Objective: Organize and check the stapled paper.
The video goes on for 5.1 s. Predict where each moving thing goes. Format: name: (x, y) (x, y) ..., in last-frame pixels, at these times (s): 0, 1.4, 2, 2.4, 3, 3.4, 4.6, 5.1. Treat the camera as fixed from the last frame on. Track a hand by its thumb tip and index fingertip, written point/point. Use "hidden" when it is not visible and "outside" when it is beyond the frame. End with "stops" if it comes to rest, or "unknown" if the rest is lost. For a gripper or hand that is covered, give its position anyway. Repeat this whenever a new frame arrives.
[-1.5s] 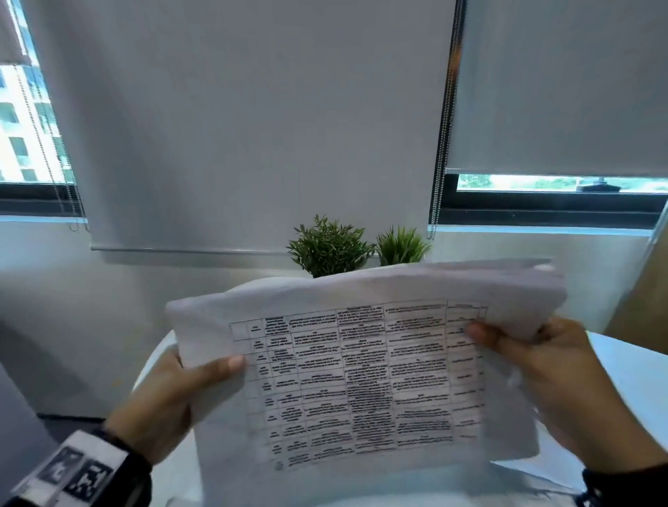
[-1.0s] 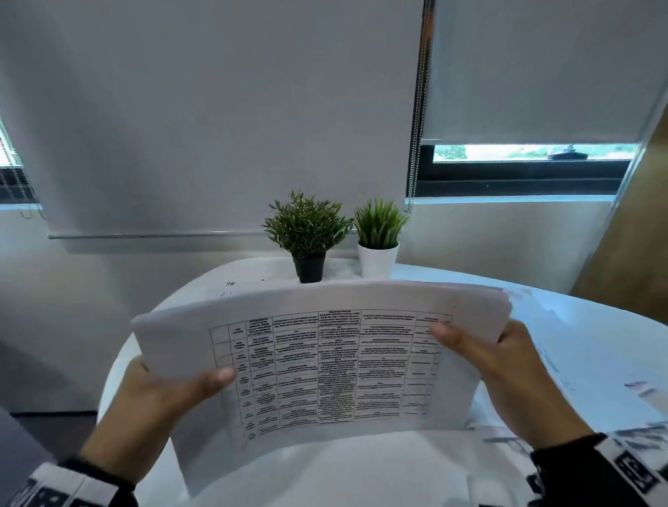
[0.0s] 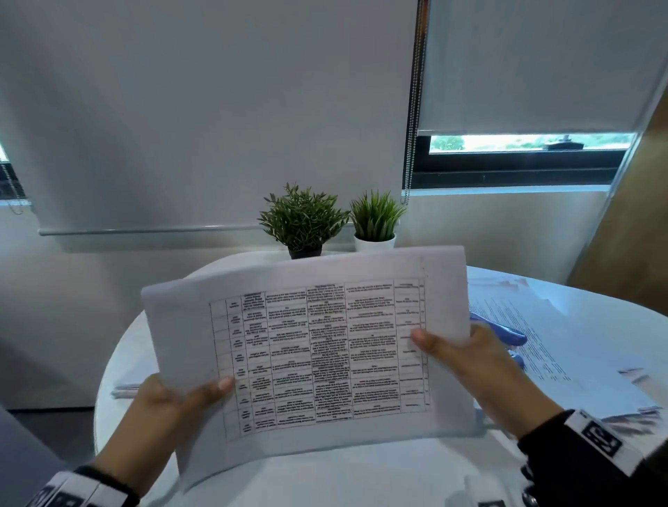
set of printed sheets: (315, 358) (338, 397) (353, 387) (350, 367) (381, 404) (374, 409) (230, 317) (234, 329)
blue stapler: (501, 335) (480, 334) (430, 193) (343, 217) (334, 204) (346, 204) hidden hidden
left hand: (232, 398)/(236, 354) (294, 306)/(302, 329) (305, 301)/(306, 309) (319, 304)/(322, 312) (327, 310)/(332, 324) (331, 349)/(328, 355) (195, 285)/(184, 290) (210, 318)/(189, 288)
right hand: (413, 333)/(411, 333) (466, 332)/(484, 336) (424, 175)/(437, 163) (334, 204)/(351, 196) (326, 172)/(321, 201) (341, 171)/(331, 207) unknown

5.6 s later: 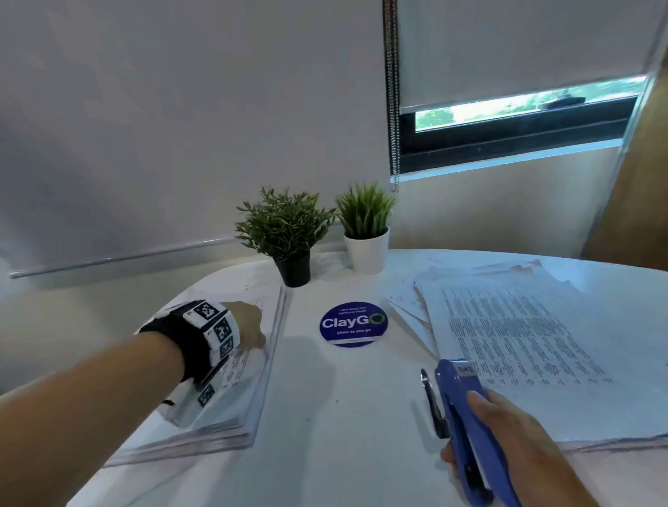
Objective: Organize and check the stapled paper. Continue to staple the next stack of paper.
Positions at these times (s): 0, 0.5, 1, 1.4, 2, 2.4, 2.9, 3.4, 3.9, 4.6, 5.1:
set of printed sheets: (238, 371) (203, 349) stops
blue stapler: (472, 431) (496, 427) (521, 429) (537, 435) outside (645, 384) (635, 357) (665, 375) outside outside (513, 502)
set of printed sheets: (527, 345) (527, 345) (527, 345) (526, 344) (444, 401) (449, 443) (492, 450) (494, 441) (516, 390) (517, 373) (496, 385)
left hand: (269, 340)/(242, 343) (482, 338)/(438, 342) (482, 359)/(451, 344) (458, 319)/(459, 320) (380, 422)/(356, 389) (389, 487)/(354, 412) (423, 465)/(425, 480) (403, 427)/(344, 385) (445, 382)/(383, 379) (371, 340)/(370, 338) (332, 343)/(340, 311)
right hand: (457, 415)/(442, 419) (494, 423)/(461, 403) (537, 420)/(488, 375) (543, 431)/(506, 385) outside (625, 344)/(611, 352) (661, 335)/(576, 347) (634, 328)/(589, 331) (647, 326)/(629, 334) outside (479, 482)/(479, 489)

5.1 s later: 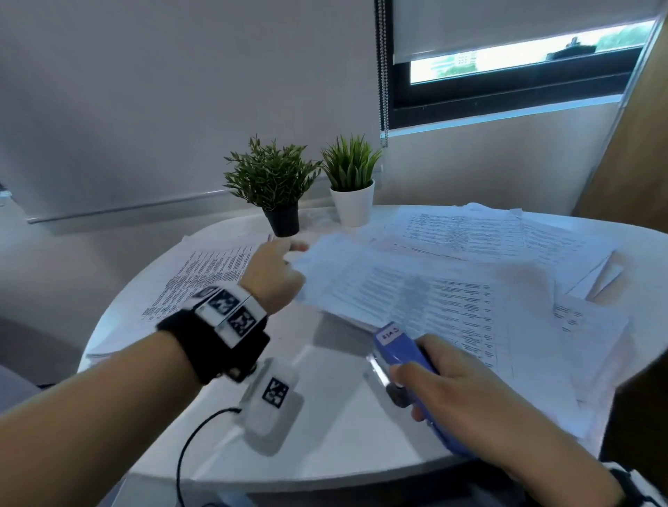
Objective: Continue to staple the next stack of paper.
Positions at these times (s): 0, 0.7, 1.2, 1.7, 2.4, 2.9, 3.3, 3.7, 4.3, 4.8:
blue stapler: (415, 382) (374, 357) (350, 343) (306, 389) (295, 396) (291, 400) (283, 408) (296, 422) (292, 395) (315, 387)
set of printed sheets: (433, 308) (377, 345) (346, 364) stops
left hand: (298, 274)/(309, 248) (291, 404)/(284, 361) (280, 421)/(272, 357) (304, 447)/(293, 354) (310, 440)/(298, 358) (311, 434)/(299, 358) (312, 435)/(301, 362) (315, 440)/(300, 362) (314, 438)/(306, 367) (314, 437)/(303, 372)

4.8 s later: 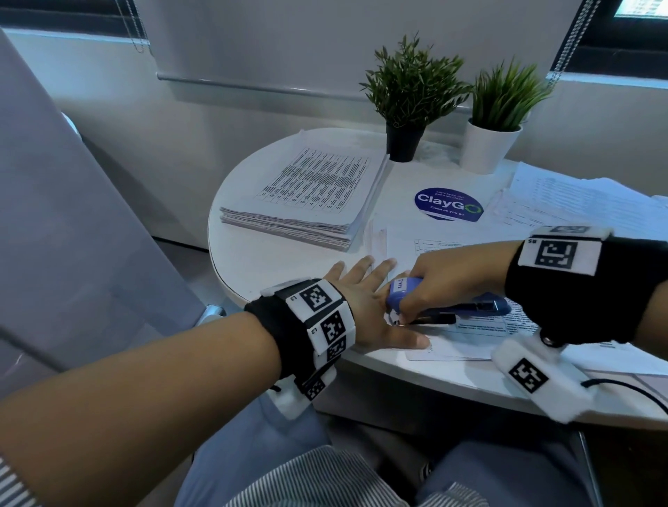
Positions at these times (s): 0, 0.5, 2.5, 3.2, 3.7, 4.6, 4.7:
blue stapler: (438, 303) (414, 215) hidden hidden (445, 252) (422, 257) (424, 256)
left hand: (424, 344)/(411, 289) (379, 231)/(389, 244) unknown
right hand: (396, 317)/(416, 311) (388, 236)/(420, 235) unknown

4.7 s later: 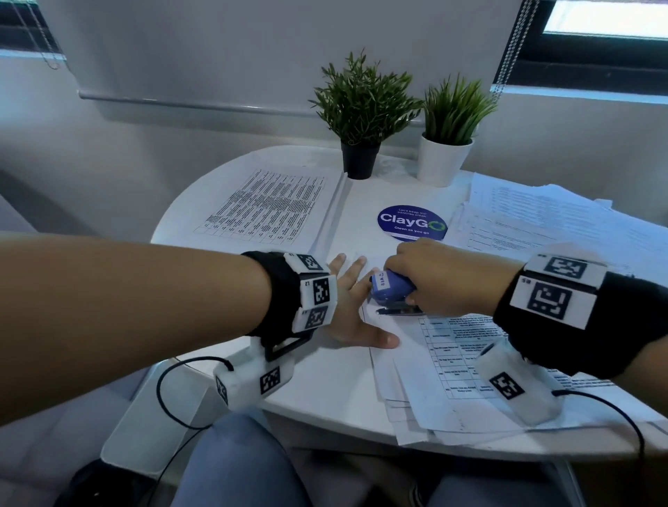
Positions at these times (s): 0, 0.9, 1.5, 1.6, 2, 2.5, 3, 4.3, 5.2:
blue stapler: (395, 290) (389, 293) (382, 298) (379, 302) (381, 298) (397, 294) (411, 291) (406, 272) hidden
left hand: (395, 342)/(377, 269) (398, 334)/(396, 274) (395, 337)/(397, 283) (394, 340)/(396, 280) (395, 340)/(387, 275) (395, 342)/(387, 277) (395, 342)/(382, 272) (332, 264)/(336, 259) unknown
right hand: (399, 293)/(399, 288) (380, 311)/(385, 288) (370, 318)/(373, 287) (374, 321)/(369, 287) (374, 318)/(372, 288) (369, 312)/(383, 299) (373, 301)/(392, 300) (368, 262)/(381, 269) unknown

